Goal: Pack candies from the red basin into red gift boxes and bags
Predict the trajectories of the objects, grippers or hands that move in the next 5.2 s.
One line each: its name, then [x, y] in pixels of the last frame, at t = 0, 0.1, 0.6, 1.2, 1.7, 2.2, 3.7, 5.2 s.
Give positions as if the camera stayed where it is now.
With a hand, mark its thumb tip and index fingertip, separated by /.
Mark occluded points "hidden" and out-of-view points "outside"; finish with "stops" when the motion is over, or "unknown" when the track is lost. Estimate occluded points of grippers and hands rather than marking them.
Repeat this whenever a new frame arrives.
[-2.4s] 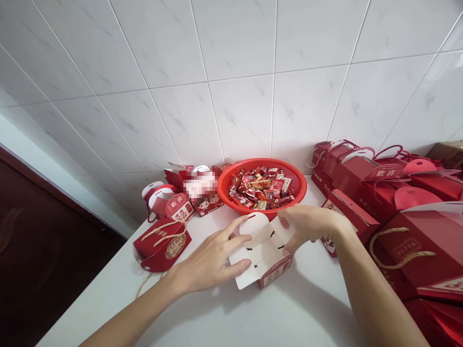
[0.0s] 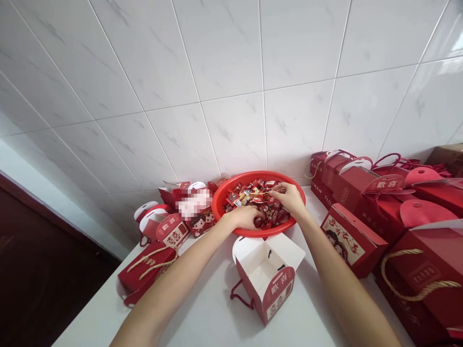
left hand: [259, 231]/[263, 226] [257, 231]/[263, 223] [252, 223]/[261, 223] [257, 199]/[261, 195] [257, 192]/[259, 188] [261, 207]/[264, 203] [259, 188]/[256, 194] [252, 233]/[254, 223]
right hand: [270, 192]/[272, 192] [269, 193]/[270, 192] [273, 197]/[267, 187] [267, 190]/[268, 190] [269, 198]/[264, 191] [265, 195]/[268, 190] [261, 200]/[260, 198] [267, 189]/[269, 190]

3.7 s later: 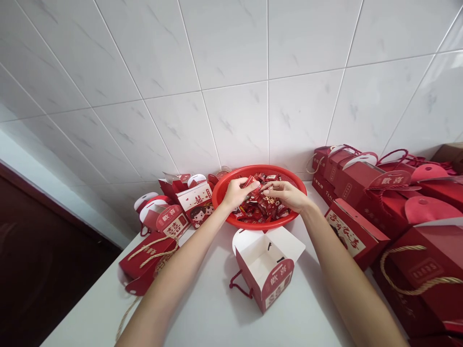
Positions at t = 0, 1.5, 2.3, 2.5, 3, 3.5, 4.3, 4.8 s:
handful of red wrapped candies: [268, 194] [276, 188] [277, 186] [276, 187] [282, 185] stops
left hand: [261, 181]/[257, 187] [252, 226]/[253, 217] [260, 199]/[259, 200] [256, 188]/[257, 184] [273, 217]/[278, 212] [271, 220]/[273, 207] [271, 220]/[268, 214] [264, 218]/[266, 214]
right hand: [263, 193]/[261, 192] [269, 183]/[270, 183] [272, 179]/[276, 181] [275, 178]/[276, 179] [278, 176]/[279, 177] stops

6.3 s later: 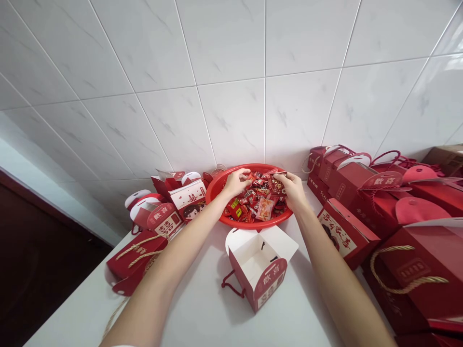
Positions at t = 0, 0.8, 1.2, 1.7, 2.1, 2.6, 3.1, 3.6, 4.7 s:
left hand: [251, 181]/[251, 172] [257, 221]/[265, 200] [258, 212]/[267, 198] [263, 206]/[267, 199] [253, 220]/[262, 202] [254, 209]/[261, 205] [254, 186]/[257, 175] [251, 185]/[251, 170] [265, 213]/[266, 200]

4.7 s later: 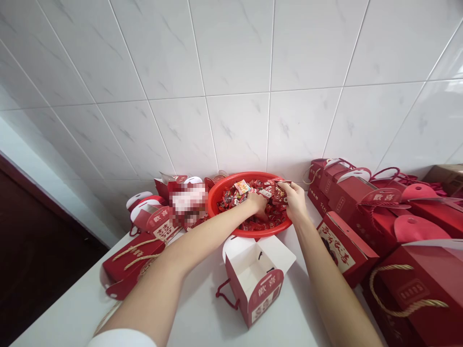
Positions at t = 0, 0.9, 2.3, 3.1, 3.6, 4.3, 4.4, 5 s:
left hand: [264, 223]/[266, 209] [266, 229]/[264, 218] unknown

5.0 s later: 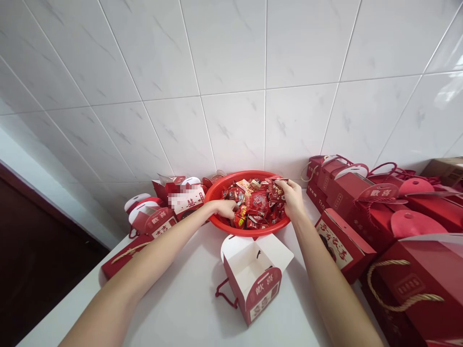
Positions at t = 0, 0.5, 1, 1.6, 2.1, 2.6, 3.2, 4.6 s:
left hand: [232, 225]/[235, 221] [245, 197]/[246, 189] [250, 200]/[254, 184] [241, 201]/[247, 192] [251, 231]/[252, 229] [250, 231]/[259, 230] [261, 206]/[238, 203] [256, 199]/[255, 193]
right hand: [275, 180]/[276, 182] [275, 180]/[276, 180] [275, 180]/[276, 180] [272, 182]/[274, 183] [273, 182]/[276, 182] [273, 182]/[276, 182] [274, 182]/[276, 182] [266, 185]/[268, 185]

